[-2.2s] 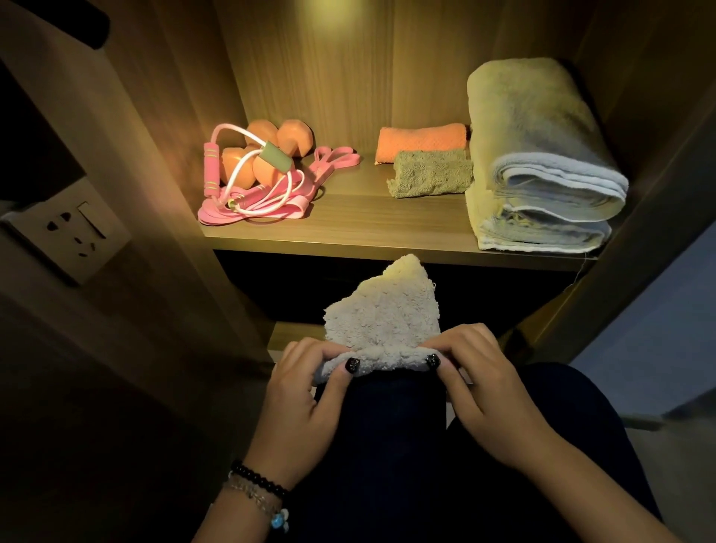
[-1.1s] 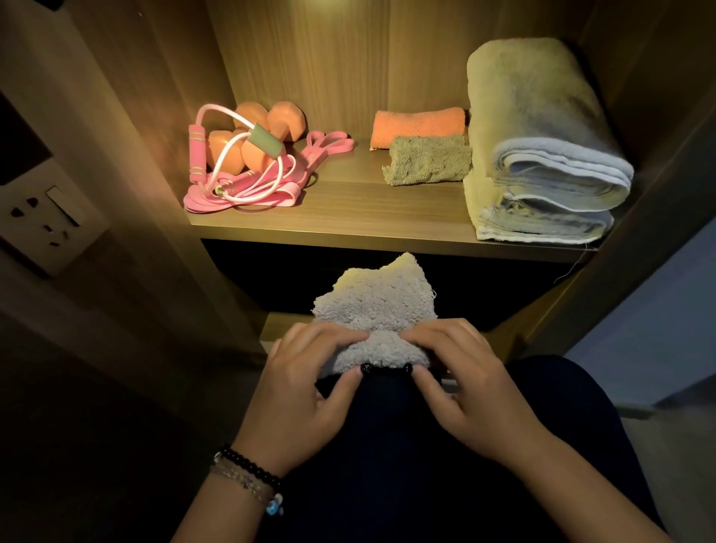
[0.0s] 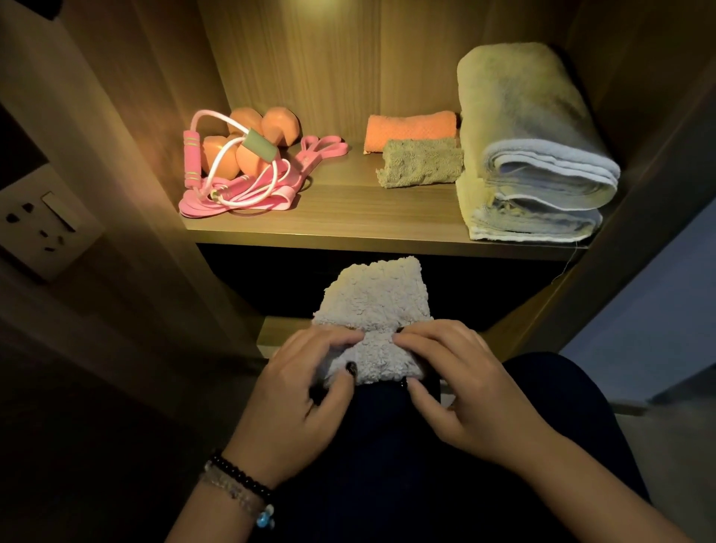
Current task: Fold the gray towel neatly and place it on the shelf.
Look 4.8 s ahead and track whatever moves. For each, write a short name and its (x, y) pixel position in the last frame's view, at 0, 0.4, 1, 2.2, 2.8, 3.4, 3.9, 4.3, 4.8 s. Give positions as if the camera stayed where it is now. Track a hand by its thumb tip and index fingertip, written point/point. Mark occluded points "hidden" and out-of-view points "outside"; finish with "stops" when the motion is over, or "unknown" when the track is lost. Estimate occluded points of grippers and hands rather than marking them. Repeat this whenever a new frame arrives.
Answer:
gray fluffy towel: (375, 325) (375, 318) (382, 315) (379, 321) (399, 252) (410, 193) (423, 176) (421, 173) (417, 176)
left hand: (348, 365)/(367, 336) (353, 340)/(335, 312) (354, 334)/(354, 315) (347, 309)/(321, 310) (378, 251)/(362, 237) (391, 193)/(375, 197) (401, 177)/(390, 146) (395, 170)/(358, 145) (406, 197)/(369, 173)
right hand: (408, 375)/(393, 338) (414, 348)/(404, 314) (404, 309)/(418, 295) (419, 303)/(434, 301) (441, 252)/(459, 234) (436, 205)/(437, 174) (429, 197)/(453, 154) (418, 203)/(451, 153) (430, 238)/(459, 176)

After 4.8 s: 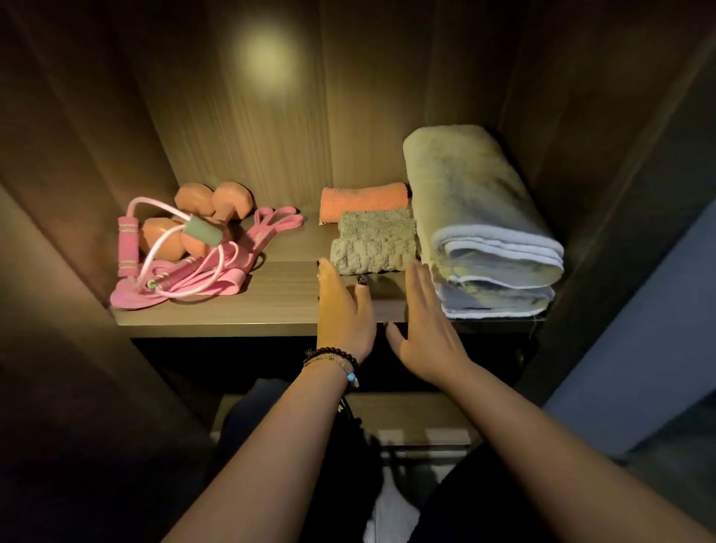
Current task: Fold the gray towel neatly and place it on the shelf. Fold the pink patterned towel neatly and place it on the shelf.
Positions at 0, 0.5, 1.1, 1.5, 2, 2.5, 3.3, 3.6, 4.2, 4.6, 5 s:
left hand: (360, 282)/(321, 257) (422, 361)/(385, 277) (597, 311)/(616, 240) outside outside outside outside outside outside outside outside
right hand: (388, 322)/(412, 259) (476, 403)/(505, 305) (642, 364)/(702, 295) outside outside outside outside outside outside outside outside

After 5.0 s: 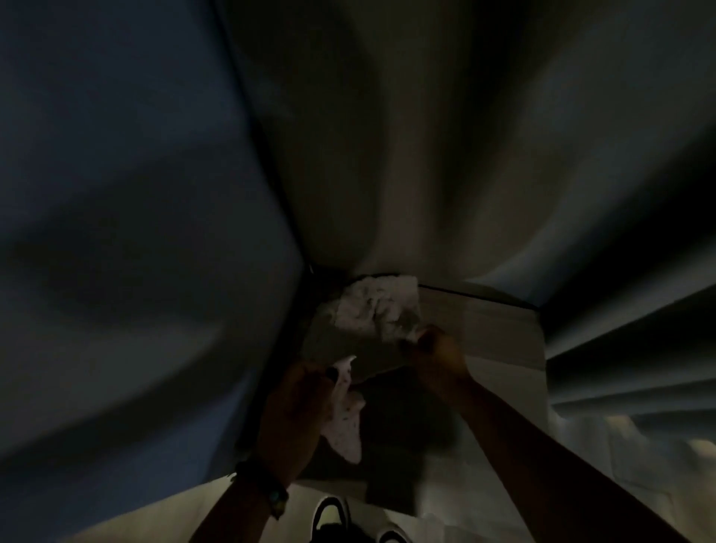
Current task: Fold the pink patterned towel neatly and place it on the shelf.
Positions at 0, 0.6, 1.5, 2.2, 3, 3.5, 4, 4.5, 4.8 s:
gray fluffy towel: (364, 322) (410, 459) outside outside outside outside outside outside outside
pink patterned towel: (343, 412) outside outside outside outside outside outside outside outside
left hand: (324, 383)/(330, 380) (421, 461)/(357, 396) outside outside outside outside outside outside outside
right hand: (400, 339)/(406, 329) (371, 385)/(331, 352) unknown

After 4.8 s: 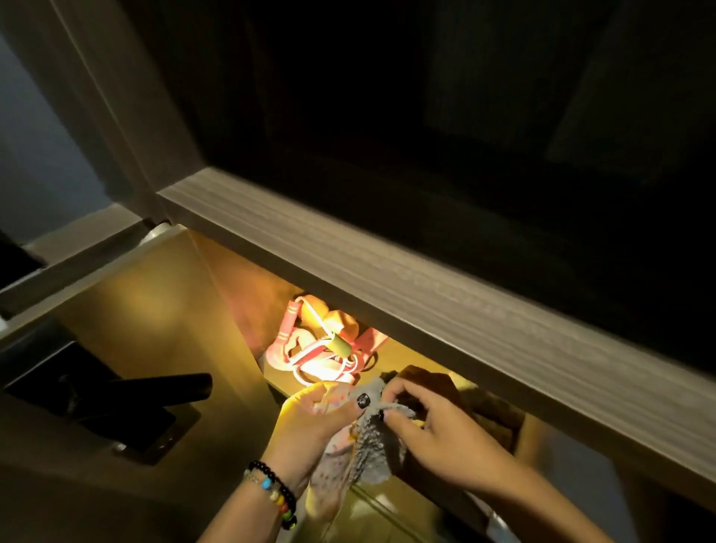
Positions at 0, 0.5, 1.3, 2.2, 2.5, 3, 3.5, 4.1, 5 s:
gray fluffy towel: (375, 437) outside outside outside outside outside outside outside outside
pink patterned towel: (331, 465) outside outside outside outside outside outside outside outside
left hand: (370, 406)/(362, 391) outside/(377, 522) outside outside outside outside outside outside outside
right hand: (383, 411)/(379, 408) (379, 526)/(389, 537) outside outside outside outside outside outside outside

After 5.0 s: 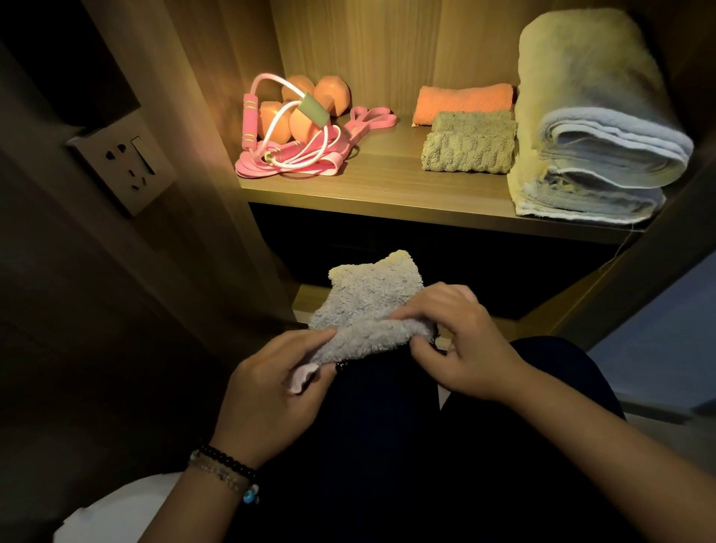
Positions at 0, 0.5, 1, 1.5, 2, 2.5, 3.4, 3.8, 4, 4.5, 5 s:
gray fluffy towel: (369, 313) (378, 316) (372, 313) (378, 320) (376, 316) (373, 315) (368, 317) (413, 235) (438, 193) (460, 167) (455, 163)
pink patterned towel: (302, 377) (298, 346) (322, 353) (300, 344) (315, 315) (309, 356) (292, 336) (346, 275) (372, 232) (408, 209) (409, 204)
left hand: (334, 362)/(336, 326) (341, 329)/(326, 336) (327, 339)/(341, 318) (340, 320)/(337, 325) (338, 301)/(326, 324) (353, 354)/(347, 313) (327, 303)/(304, 349) (371, 228)/(360, 256) (401, 186)/(385, 199) (437, 156)/(419, 166) (402, 135)/(406, 143)
right hand: (413, 334)/(393, 318) (416, 316)/(423, 324) (414, 357)/(396, 326) (415, 326)/(397, 316) (412, 332)/(398, 317) (419, 338)/(394, 309) (404, 296)/(408, 318) (456, 219)/(458, 199) (482, 189)/(485, 159) (488, 185)/(486, 149) (479, 181)/(479, 148)

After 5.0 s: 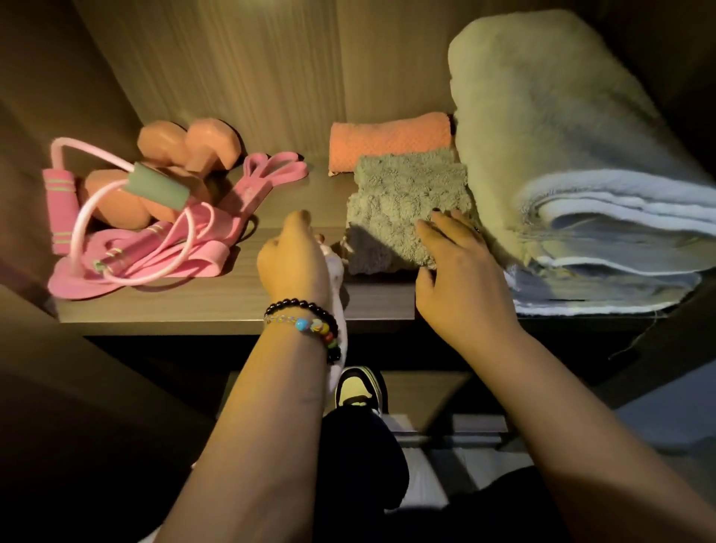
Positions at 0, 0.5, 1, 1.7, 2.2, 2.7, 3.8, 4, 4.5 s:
gray fluffy towel: (394, 242) (418, 272) stops
pink patterned towel: (336, 313) (313, 442) hidden hidden hidden outside hidden hidden outside
left hand: (307, 213)/(316, 222) (217, 239)/(243, 240) unknown
right hand: (432, 266)/(423, 216) (308, 377)/(304, 315) unknown

